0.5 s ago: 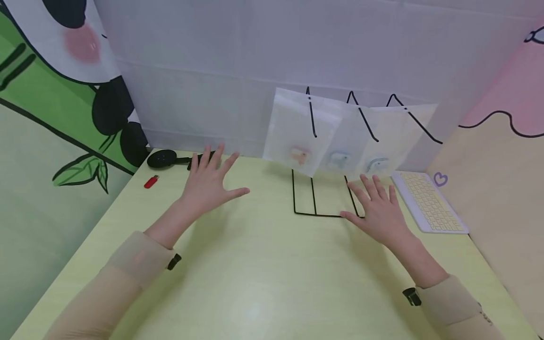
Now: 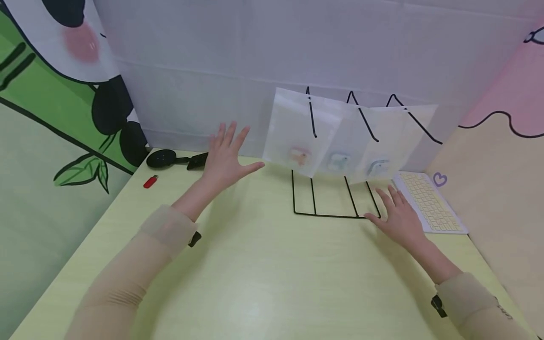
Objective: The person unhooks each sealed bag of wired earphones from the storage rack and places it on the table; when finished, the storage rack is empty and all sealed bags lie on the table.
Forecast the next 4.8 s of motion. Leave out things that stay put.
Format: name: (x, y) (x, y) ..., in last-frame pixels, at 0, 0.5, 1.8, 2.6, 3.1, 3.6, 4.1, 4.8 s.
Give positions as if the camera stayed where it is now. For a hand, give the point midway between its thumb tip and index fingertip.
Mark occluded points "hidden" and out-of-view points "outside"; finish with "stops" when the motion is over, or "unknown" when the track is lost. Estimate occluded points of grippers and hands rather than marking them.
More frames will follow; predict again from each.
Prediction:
sealed bag with pink earphones: (301, 131) (301, 131) (301, 133) (298, 135) (293, 142) (292, 146) (290, 150) (287, 158)
left hand: (248, 146) (259, 132) (266, 142) (262, 148) (269, 154) (270, 158) (270, 160) (265, 169)

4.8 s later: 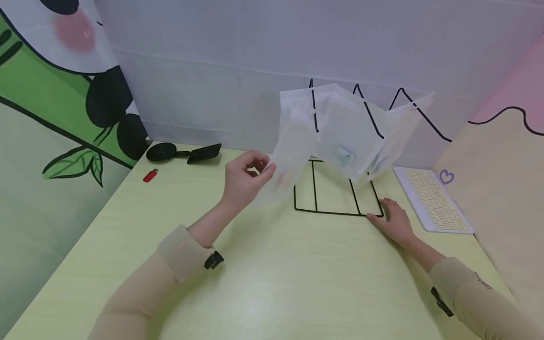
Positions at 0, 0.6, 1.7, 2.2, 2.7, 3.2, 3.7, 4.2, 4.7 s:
sealed bag with pink earphones: (287, 155) (282, 168) (248, 171) (233, 173) (225, 176) (224, 183) (231, 188) (243, 191) (247, 187)
left hand: (264, 166) (261, 177) (220, 184) (206, 177) (195, 170) (200, 176) (211, 182) (222, 186) (224, 186)

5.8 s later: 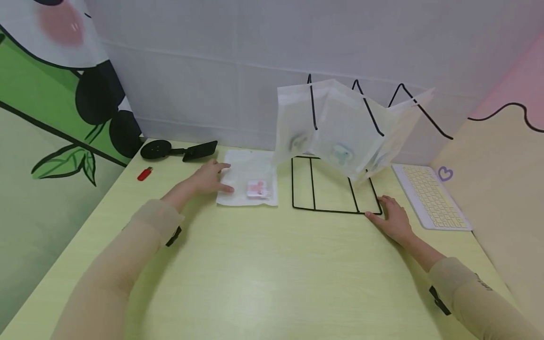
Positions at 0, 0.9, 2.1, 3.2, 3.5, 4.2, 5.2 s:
sealed bag with gray earphones: (299, 122) (299, 122) (301, 121) (299, 122) (298, 125) (297, 136) (293, 146)
left hand: (226, 177) (265, 140) (276, 139) (273, 139) (272, 139) (270, 138) (275, 146)

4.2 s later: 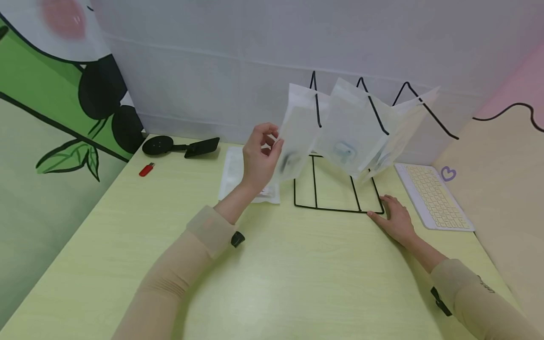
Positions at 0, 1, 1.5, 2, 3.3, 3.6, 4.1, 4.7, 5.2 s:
sealed bag with gray earphones: (300, 134) (296, 144) (295, 151) (291, 162) (259, 182) (244, 183) (210, 193) (162, 212) (158, 231)
left hand: (274, 136) (279, 143) (275, 149) (271, 159) (233, 179) (212, 177) (175, 180) (132, 195) (133, 208)

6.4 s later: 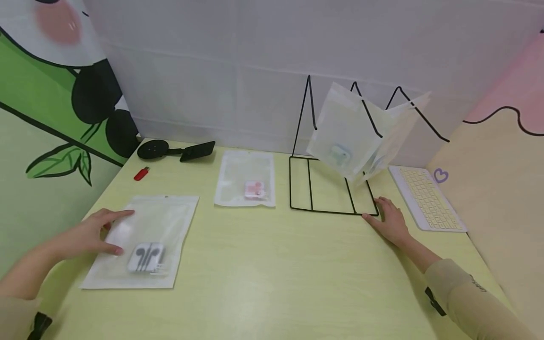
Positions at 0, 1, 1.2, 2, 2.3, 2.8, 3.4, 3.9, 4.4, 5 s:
left hand: (124, 231) (127, 219) (146, 200) (252, 161) (280, 151) (304, 138) (315, 140) (315, 142) (309, 138) (303, 134)

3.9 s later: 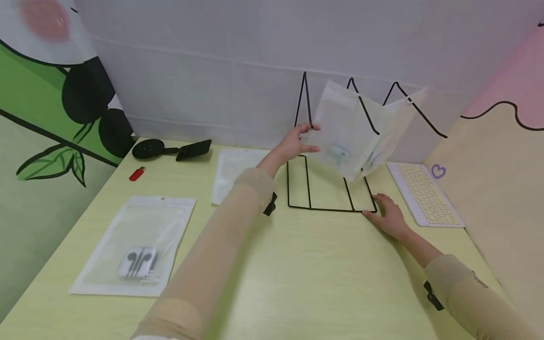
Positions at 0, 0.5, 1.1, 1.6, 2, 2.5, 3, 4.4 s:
sealed bag with teal earphones: (342, 129) (338, 127) (333, 126) (331, 126) (331, 126) (327, 128) (327, 130) (328, 144)
left hand: (313, 139) (306, 136) (300, 132) (298, 131) (298, 136) (296, 134) (296, 134) (295, 149)

